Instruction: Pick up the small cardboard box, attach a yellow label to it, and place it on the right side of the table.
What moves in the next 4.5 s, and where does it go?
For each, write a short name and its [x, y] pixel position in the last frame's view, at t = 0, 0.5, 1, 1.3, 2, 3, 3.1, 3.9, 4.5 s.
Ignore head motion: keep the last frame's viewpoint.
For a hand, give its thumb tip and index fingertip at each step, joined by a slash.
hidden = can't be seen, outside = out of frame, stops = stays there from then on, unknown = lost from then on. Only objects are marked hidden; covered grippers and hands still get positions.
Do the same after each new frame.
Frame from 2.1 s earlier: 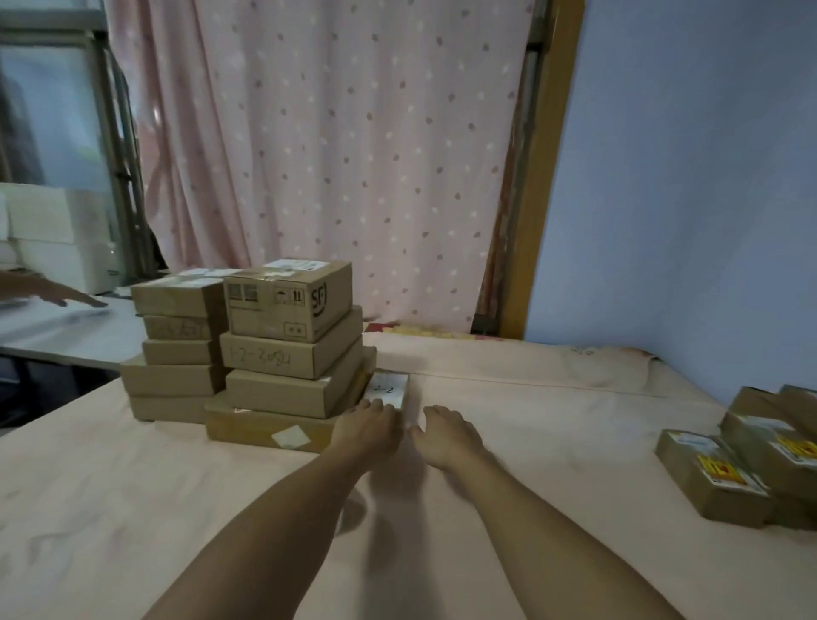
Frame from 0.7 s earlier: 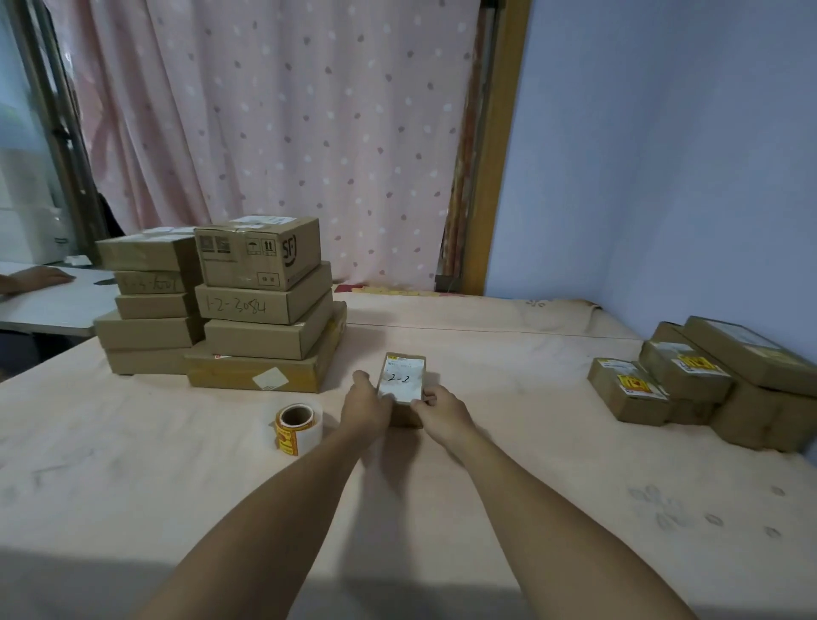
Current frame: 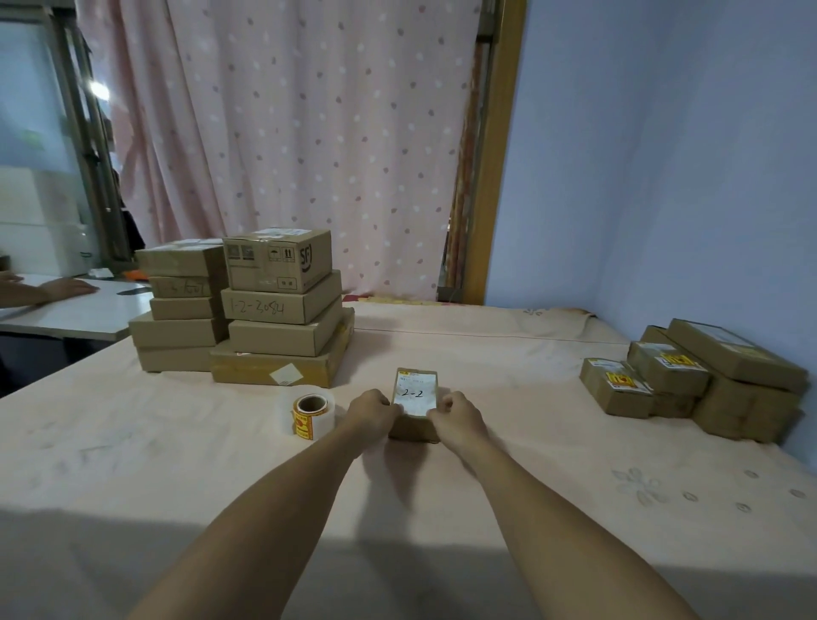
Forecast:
roll of yellow labels: [311, 415] [311, 415] [308, 415] [312, 400] [336, 391] [333, 392] [332, 393] [312, 421] [311, 416]
yellow fragile label: hidden hidden hidden hidden [344, 389] [347, 391] [348, 390] [374, 390] [422, 391]
left hand: [397, 405]/[389, 409] [299, 400]/[305, 397] [301, 421]/[310, 400] [316, 404]/[313, 397] [336, 400]/[338, 394] [343, 396]/[334, 399] [340, 396]/[334, 398] [330, 402]/[321, 406] [390, 388]/[395, 389]
right hand: [434, 412]/[439, 406] [345, 399]/[344, 407] [319, 418]/[323, 425] [314, 412]/[325, 401] [337, 402]/[353, 379] [347, 390]/[351, 396] [351, 389]/[354, 395] [395, 390]/[386, 386] [435, 389]/[431, 378]

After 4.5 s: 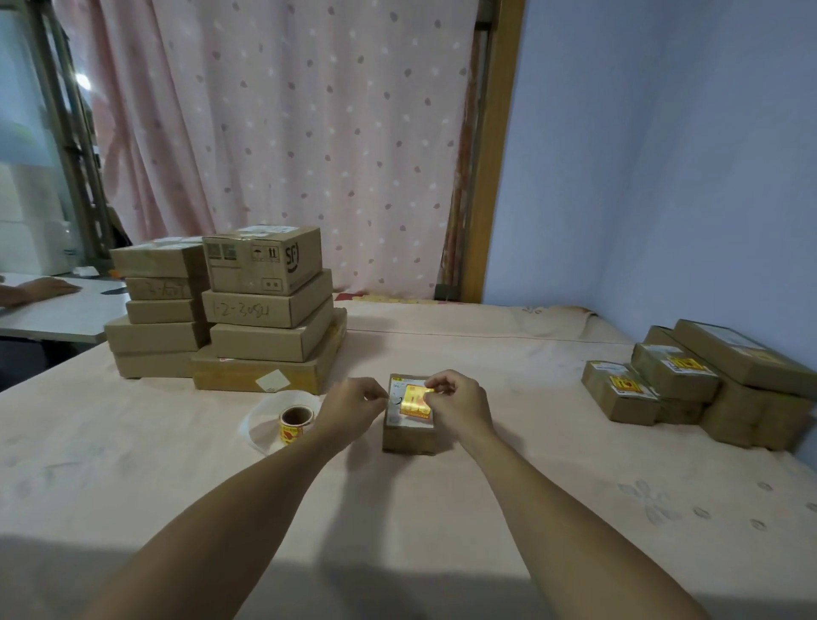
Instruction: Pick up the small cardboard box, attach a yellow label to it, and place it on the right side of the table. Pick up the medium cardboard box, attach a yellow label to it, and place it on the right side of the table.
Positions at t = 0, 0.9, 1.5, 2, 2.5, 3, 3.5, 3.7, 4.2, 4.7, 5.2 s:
small cardboard box marked 2-2: [410, 414] [410, 414] [410, 414] [439, 412] [592, 386] [641, 371] [645, 370] [639, 369] [632, 370] stops
yellow fragile label: [416, 401] [413, 407] [416, 408] [442, 406] [590, 382] [645, 365] [652, 364] [648, 362] stops
left hand: [381, 398]/[387, 398] [395, 409]/[404, 406] [395, 401]/[395, 396] [414, 406]/[416, 421] [568, 409]/[577, 391] [624, 390]/[621, 369] [636, 403]/[640, 372] [630, 401]/[631, 377] [624, 401]/[620, 383] [620, 406]/[618, 386] [552, 377]/[537, 365]
right hand: [429, 398]/[425, 388] [428, 403]/[419, 399] [432, 402]/[425, 402] [443, 418]/[451, 414] [602, 399]/[606, 399] [651, 402]/[668, 392] [649, 404]/[679, 391] [644, 402]/[673, 385] [638, 402]/[662, 390] [644, 406]/[661, 396] [558, 389]/[565, 373]

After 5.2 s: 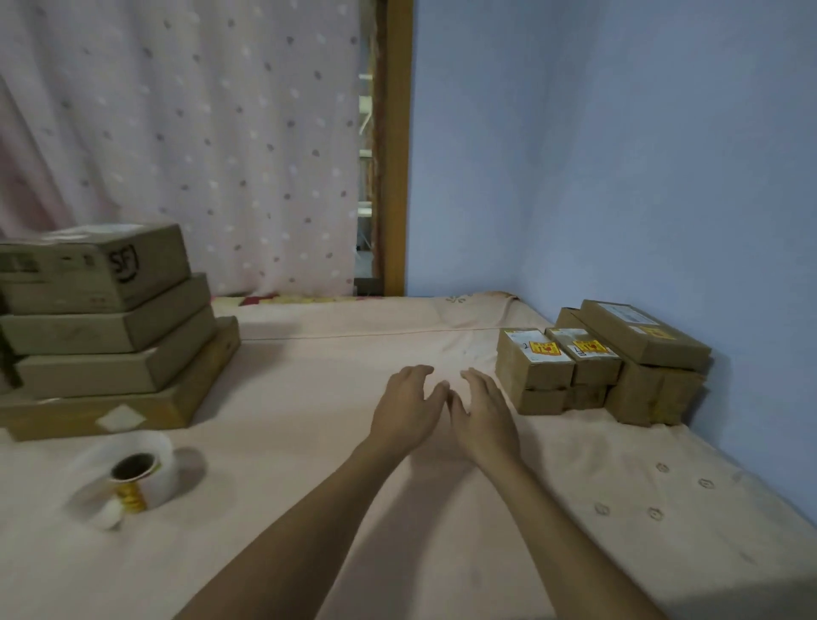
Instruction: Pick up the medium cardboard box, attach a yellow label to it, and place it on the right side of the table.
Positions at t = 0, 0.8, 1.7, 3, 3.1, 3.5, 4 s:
medium SF cardboard box: [92, 267] [92, 267] [82, 264] [277, 344] [294, 378] [304, 435] [283, 440]
left hand: [443, 379]/[431, 365] outside [1, 231]/outside [226, 368]/[226, 354] [244, 401]/[243, 386] [256, 451]/[256, 434] [175, 480]/[181, 460]
right hand: [452, 391]/[461, 370] [75, 289]/[121, 263] [64, 257]/[102, 229] [333, 364]/[339, 346] [352, 400]/[359, 382] [364, 445]/[369, 430] [336, 445]/[353, 421]

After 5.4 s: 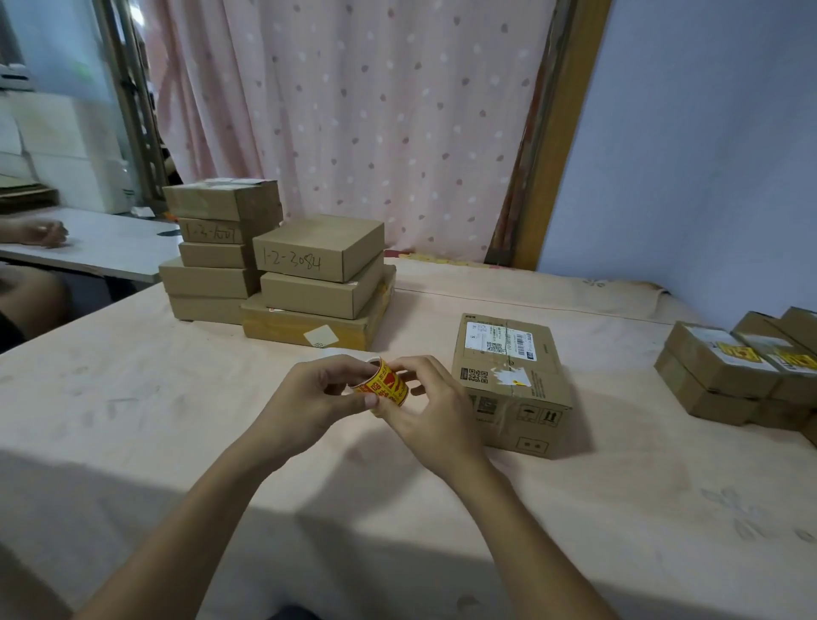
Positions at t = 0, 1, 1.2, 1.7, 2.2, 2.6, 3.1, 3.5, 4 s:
roll of yellow labels: [380, 382] [373, 374] [371, 378] [361, 398] [371, 415] stops
yellow fragile label: [387, 382] [391, 378] [392, 385] [442, 363] [514, 358] [537, 369] [522, 364] [513, 368] [509, 372]
left hand: [377, 397]/[384, 375] [377, 394]/[376, 369] [374, 399]/[374, 370] [365, 415]/[372, 389] [380, 407]/[381, 411] [457, 362]/[453, 361] [502, 350]/[499, 342] [501, 363]/[497, 351] [481, 362]/[485, 357]
right hand: [370, 395]/[386, 366] [388, 390]/[399, 367] [402, 383]/[408, 387] [457, 370]/[459, 365] [521, 360]/[529, 348] [549, 361]/[545, 351] [523, 349]/[515, 342] [519, 358]/[511, 349] [522, 363]/[516, 361]

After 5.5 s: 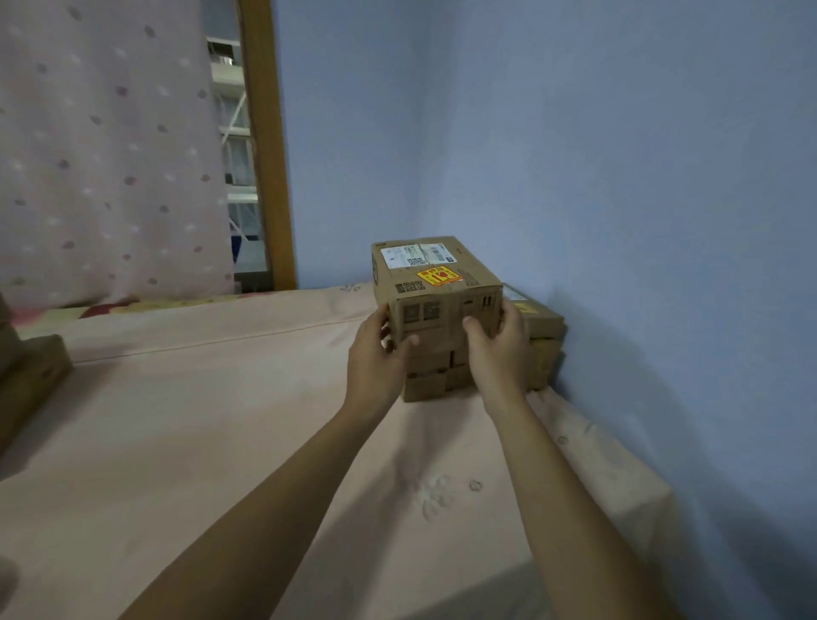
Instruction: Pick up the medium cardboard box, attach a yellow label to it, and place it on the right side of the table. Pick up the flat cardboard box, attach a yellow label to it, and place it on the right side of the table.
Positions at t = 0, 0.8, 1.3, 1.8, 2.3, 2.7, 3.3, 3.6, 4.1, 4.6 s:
yellow fragile label: [439, 275] [454, 282] stops
double stack of flat cardboard boxes: [23, 377] [23, 377] [23, 377] [23, 377] [23, 377] [23, 377] [23, 377] [23, 377] outside outside
left hand: [413, 338]/[401, 303] [439, 341]/[427, 307] [444, 350]/[433, 316] [416, 339]/[408, 326] [178, 333]/[167, 320] outside outside outside outside outside
right hand: [468, 314]/[495, 294] [456, 331]/[505, 305] [458, 336]/[494, 314] [447, 327]/[473, 304] [270, 309]/[295, 286] outside outside outside outside [1, 401]/outside

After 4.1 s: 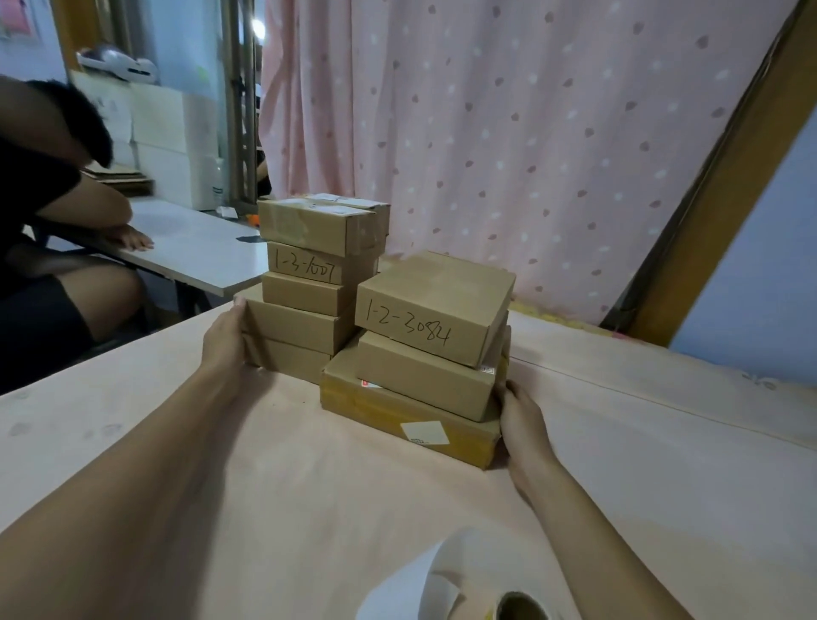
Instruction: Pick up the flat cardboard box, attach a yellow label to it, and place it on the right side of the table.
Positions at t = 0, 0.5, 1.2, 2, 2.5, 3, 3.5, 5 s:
roll of yellow labels: [518, 610] [518, 610] [518, 610] [518, 610] [554, 610] [722, 599] [688, 559] [609, 593]
double stack of flat cardboard boxes: [368, 326] [378, 337] [437, 388] [459, 412] stops
left hand: [240, 296]/[255, 308] [244, 312]/[260, 323] [269, 354]/[283, 358] [543, 605]/[533, 584] outside outside outside outside
right hand: [500, 384]/[483, 381] [517, 396]/[497, 391] [598, 451]/[577, 445] [644, 518]/[634, 502] outside outside outside outside

